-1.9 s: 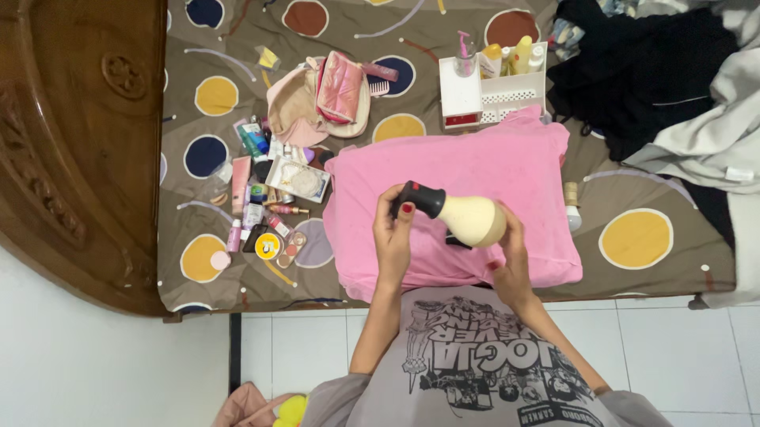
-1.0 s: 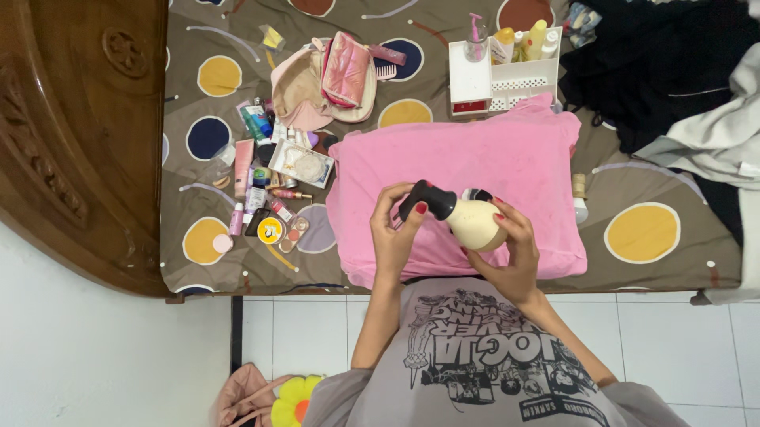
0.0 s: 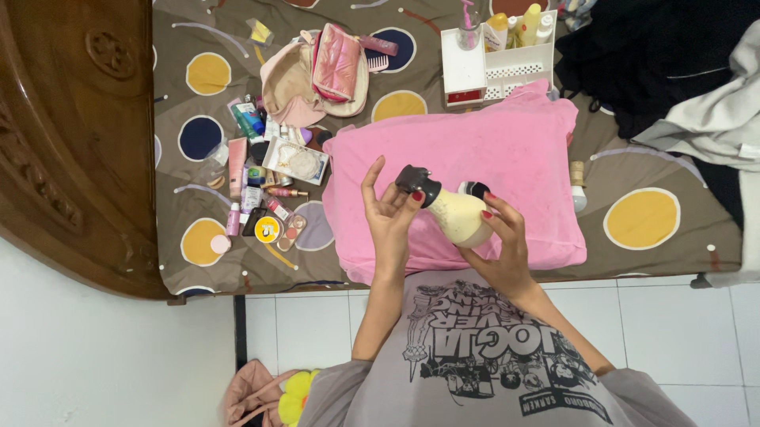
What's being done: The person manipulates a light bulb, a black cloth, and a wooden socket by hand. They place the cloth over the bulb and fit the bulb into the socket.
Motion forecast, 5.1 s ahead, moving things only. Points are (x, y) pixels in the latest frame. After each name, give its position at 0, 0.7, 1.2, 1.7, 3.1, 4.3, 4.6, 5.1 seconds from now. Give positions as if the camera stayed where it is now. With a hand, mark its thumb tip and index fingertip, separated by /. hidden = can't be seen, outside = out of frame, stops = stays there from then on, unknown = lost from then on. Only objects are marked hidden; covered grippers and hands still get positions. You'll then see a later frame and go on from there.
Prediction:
cream light bulb with black plug socket: (449, 210) (473, 205) (452, 222) (429, 216) (453, 201) (447, 208) (453, 214) (464, 223)
left hand: (422, 193)/(383, 160) (417, 187)/(384, 151) (421, 189)/(408, 162) (389, 182)/(381, 168) (428, 194)/(382, 153) (417, 196)/(379, 163) (413, 196)/(404, 170) (420, 196)/(419, 174)
right hand: (455, 242)/(487, 212) (510, 237)/(489, 199) (485, 233)/(474, 214) (441, 269)/(476, 204) (506, 231)/(492, 193) (461, 256)/(503, 195) (462, 256)/(486, 208) (510, 246)/(480, 219)

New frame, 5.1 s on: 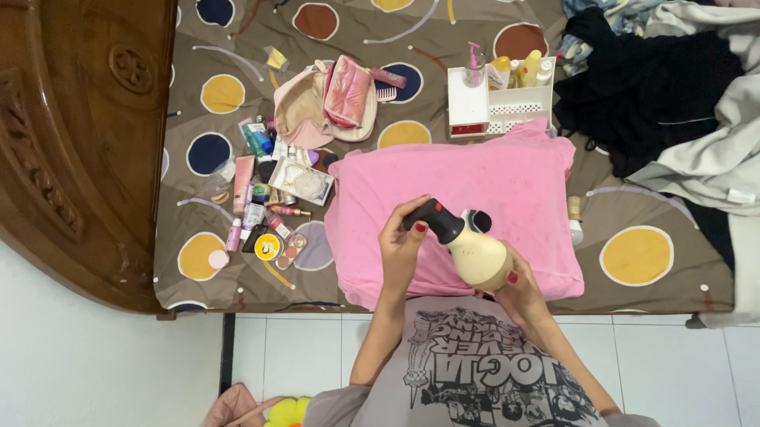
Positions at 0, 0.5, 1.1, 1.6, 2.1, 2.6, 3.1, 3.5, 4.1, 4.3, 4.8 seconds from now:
cream light bulb with black plug socket: (468, 248) (452, 232) (464, 239) (449, 227) (468, 234) (466, 245) (456, 238) (478, 236) (458, 234) (461, 239) (467, 254)
left hand: (426, 220)/(425, 199) (405, 211)/(404, 199) (442, 234)/(425, 183) (420, 213)/(389, 184) (428, 222)/(407, 184) (441, 226)/(397, 182) (431, 219)/(402, 185) (435, 219)/(412, 183) (420, 217)/(414, 194) (428, 220)/(415, 193) (449, 236)/(411, 179)
right hand: (513, 272)/(483, 246) (457, 277)/(498, 238) (488, 271)/(485, 235) (458, 276)/(503, 227) (481, 270)/(489, 227) (493, 272)/(485, 236) (460, 273)/(485, 239) (485, 283)/(499, 228) (465, 289)/(505, 231) (456, 273)/(488, 233) (484, 297)/(480, 241)

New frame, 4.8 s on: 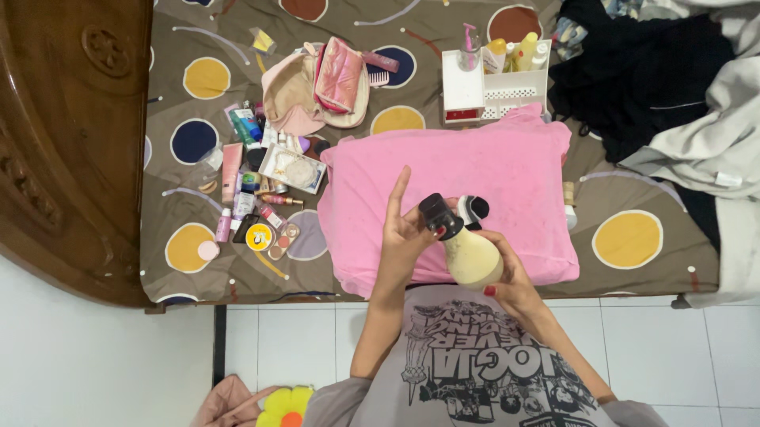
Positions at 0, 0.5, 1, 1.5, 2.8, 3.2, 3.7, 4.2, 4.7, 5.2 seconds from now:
cream light bulb with black plug socket: (463, 247) (439, 217) (443, 205) (448, 209) (431, 211) (442, 215) (442, 214) (445, 218) (449, 214) (452, 223)
black cloth with white and grey stripes: (474, 210) (474, 210) (474, 210) (474, 210) (477, 178) (486, 176) (486, 179) (480, 199) (507, 212) (498, 202)
left hand: (445, 229)/(406, 170) (431, 220)/(368, 173) (456, 223)/(404, 171) (460, 220)/(415, 172) (447, 218)/(406, 186) (443, 216)/(392, 177) (442, 215)/(393, 179) (440, 216)/(405, 189) (435, 207)/(396, 181) (442, 216)/(398, 182)
right hand: (480, 290)/(475, 233) (464, 247)/(476, 211) (461, 231)/(471, 191) (467, 237)/(491, 184) (475, 219)/(459, 200) (476, 221)/(465, 203) (473, 224)/(464, 201) (480, 220)/(471, 206) (522, 213)/(505, 204) (504, 220)/(482, 199)

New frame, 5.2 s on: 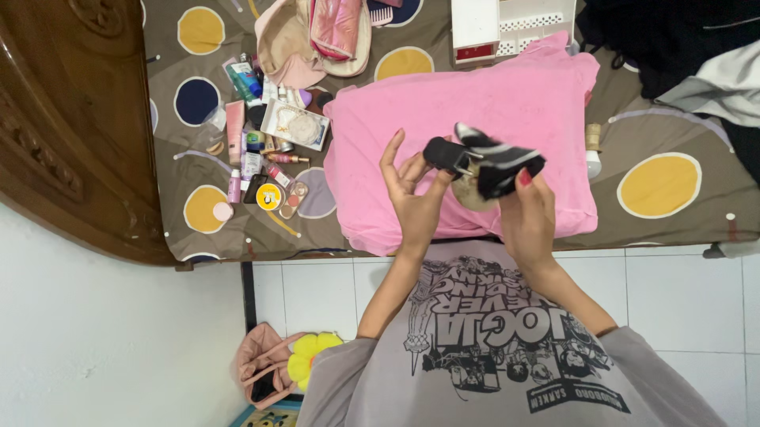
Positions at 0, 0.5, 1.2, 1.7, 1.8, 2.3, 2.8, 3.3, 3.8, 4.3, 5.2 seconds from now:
cream light bulb with black plug socket: (463, 176) (473, 186) (476, 201) (475, 179) (471, 173) (434, 152) (452, 151) (464, 160) (442, 154) (467, 168) (466, 187)
black cloth with white and grey stripes: (501, 161) (496, 157) (510, 158) (528, 123) (513, 134) (472, 152) (491, 148) (514, 150) (481, 154) (505, 169) (531, 178)
left hand: (452, 169)/(402, 132) (468, 182)/(414, 133) (471, 183)/(444, 143) (444, 170)/(410, 133) (439, 166)/(401, 131) (423, 163)/(384, 141) (436, 162)/(405, 142) (429, 165)/(396, 146) (419, 160)/(392, 146) (441, 169)/(408, 148) (426, 162)/(423, 171)
right hand: (520, 172)/(496, 148) (507, 171)/(503, 156) (510, 172)/(500, 150) (517, 154)/(519, 130) (505, 163)/(505, 138) (459, 192)/(449, 167) (470, 190)/(475, 156) (505, 167)/(507, 136) (465, 202)/(466, 168) (454, 206)/(496, 144) (481, 214)/(504, 157)

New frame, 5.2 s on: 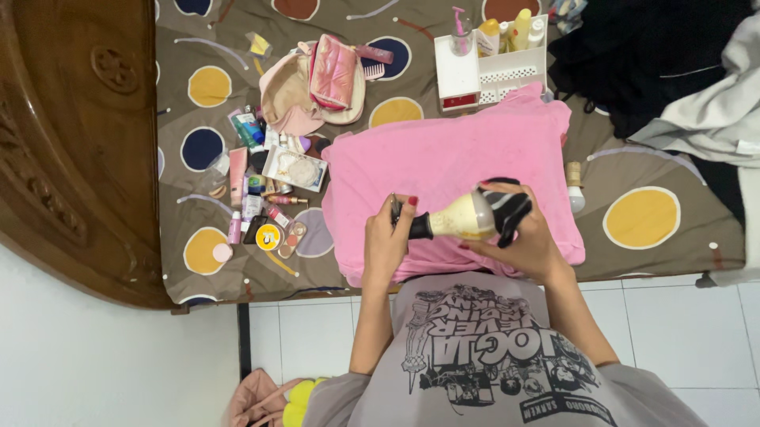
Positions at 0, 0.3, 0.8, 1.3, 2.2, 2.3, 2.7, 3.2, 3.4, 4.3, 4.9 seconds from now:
cream light bulb with black plug socket: (451, 221) (452, 205) (460, 188) (477, 207) (449, 217) (447, 215) (465, 202) (491, 218) (505, 228) (466, 209) (452, 203)
black cloth with white and grey stripes: (507, 210) (503, 205) (463, 230) (539, 210) (485, 211) (479, 213) (487, 223) (566, 224) (567, 192) (544, 184) (513, 201)
left hand: (413, 198)/(412, 207) (406, 193)/(428, 204) (432, 202)/(453, 211) (432, 198)/(456, 219) (414, 201)/(418, 201) (408, 200)/(413, 202) (420, 193)/(445, 210) (444, 201)/(458, 212) (453, 200)/(461, 211) (419, 192)/(443, 206) (404, 197)/(427, 207)
right hand: (465, 245)/(481, 192) (471, 226)/(477, 197) (443, 244)/(444, 223) (513, 206)/(508, 174) (460, 237)/(466, 202) (451, 237)/(451, 211) (457, 240)/(460, 214) (581, 261)/(529, 189) (595, 183)/(546, 176) (543, 178)/(542, 168) (517, 222)/(521, 169)

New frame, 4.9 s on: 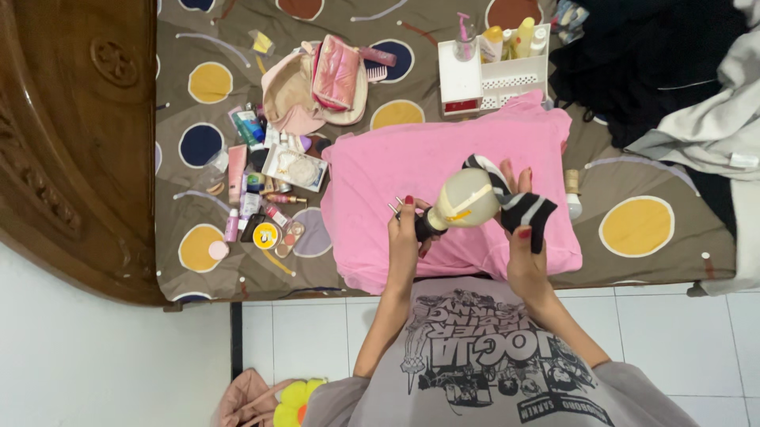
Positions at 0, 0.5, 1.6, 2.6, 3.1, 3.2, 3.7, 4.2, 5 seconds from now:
cream light bulb with black plug socket: (454, 206) (439, 199) (445, 210) (465, 232) (431, 229) (434, 230) (450, 229) (445, 216) (452, 203)
black cloth with white and grey stripes: (518, 206) (489, 210) (487, 196) (497, 219) (460, 217) (460, 227) (467, 229) (460, 218) (499, 194)
left hand: (406, 198)/(428, 209) (388, 195)/(414, 204) (395, 202)/(414, 209) (434, 228)/(426, 222) (421, 211)/(420, 211) (440, 215)/(432, 216) (463, 220)/(443, 212) (455, 204)/(433, 211) (410, 186)/(409, 190)
right hand: (523, 227)/(525, 176) (488, 210)/(490, 189) (492, 212)/(504, 198) (501, 210)/(492, 198) (452, 255)/(447, 211) (456, 254)/(447, 211) (457, 241)/(459, 213) (451, 228)/(454, 209) (484, 205)/(490, 176)

